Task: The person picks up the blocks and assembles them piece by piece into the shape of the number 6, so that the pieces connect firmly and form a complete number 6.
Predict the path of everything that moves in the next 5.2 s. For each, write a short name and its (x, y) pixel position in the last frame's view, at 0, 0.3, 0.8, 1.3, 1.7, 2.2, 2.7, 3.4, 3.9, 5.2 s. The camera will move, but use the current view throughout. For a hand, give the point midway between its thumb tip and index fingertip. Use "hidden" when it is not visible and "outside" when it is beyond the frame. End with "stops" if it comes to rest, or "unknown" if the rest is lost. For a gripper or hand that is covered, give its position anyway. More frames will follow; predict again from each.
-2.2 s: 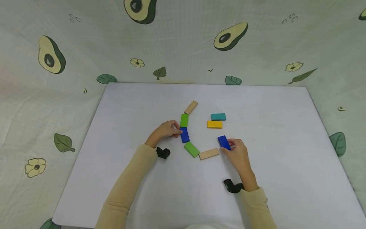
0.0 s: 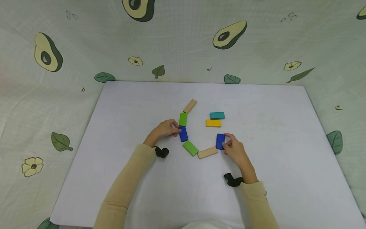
right hand: (226, 140) (225, 139) (225, 139) (228, 128) (225, 121) (219, 123) (220, 125) (218, 126) (216, 128) (221, 132)

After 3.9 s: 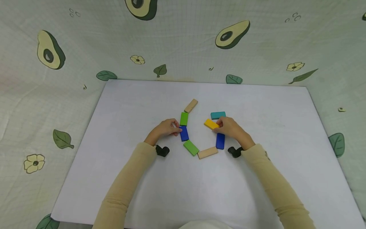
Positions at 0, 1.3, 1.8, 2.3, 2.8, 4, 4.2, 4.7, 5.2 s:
right hand: (218, 128) (222, 132) (225, 143) (225, 144) (224, 143) (224, 141) (224, 141) (227, 126) (229, 114)

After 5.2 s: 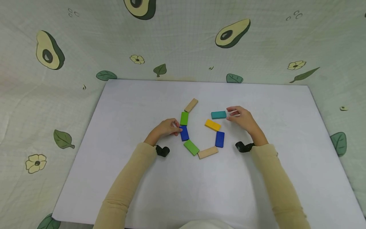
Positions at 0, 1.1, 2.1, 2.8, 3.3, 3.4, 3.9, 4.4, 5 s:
teal rectangular block: (219, 114) (219, 115) (219, 114) (204, 119) (197, 124) stops
right hand: (230, 113) (226, 115) (226, 115) (212, 119) (204, 123) (204, 123) (202, 123) stops

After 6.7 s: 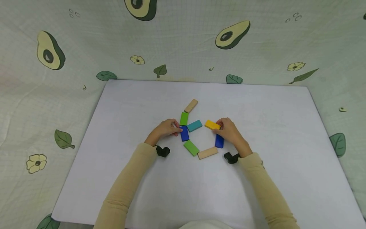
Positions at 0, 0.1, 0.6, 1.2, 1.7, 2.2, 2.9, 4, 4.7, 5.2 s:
right hand: (217, 128) (217, 127) (215, 128) (213, 128) (213, 127) (215, 126) (224, 135) (224, 141) stops

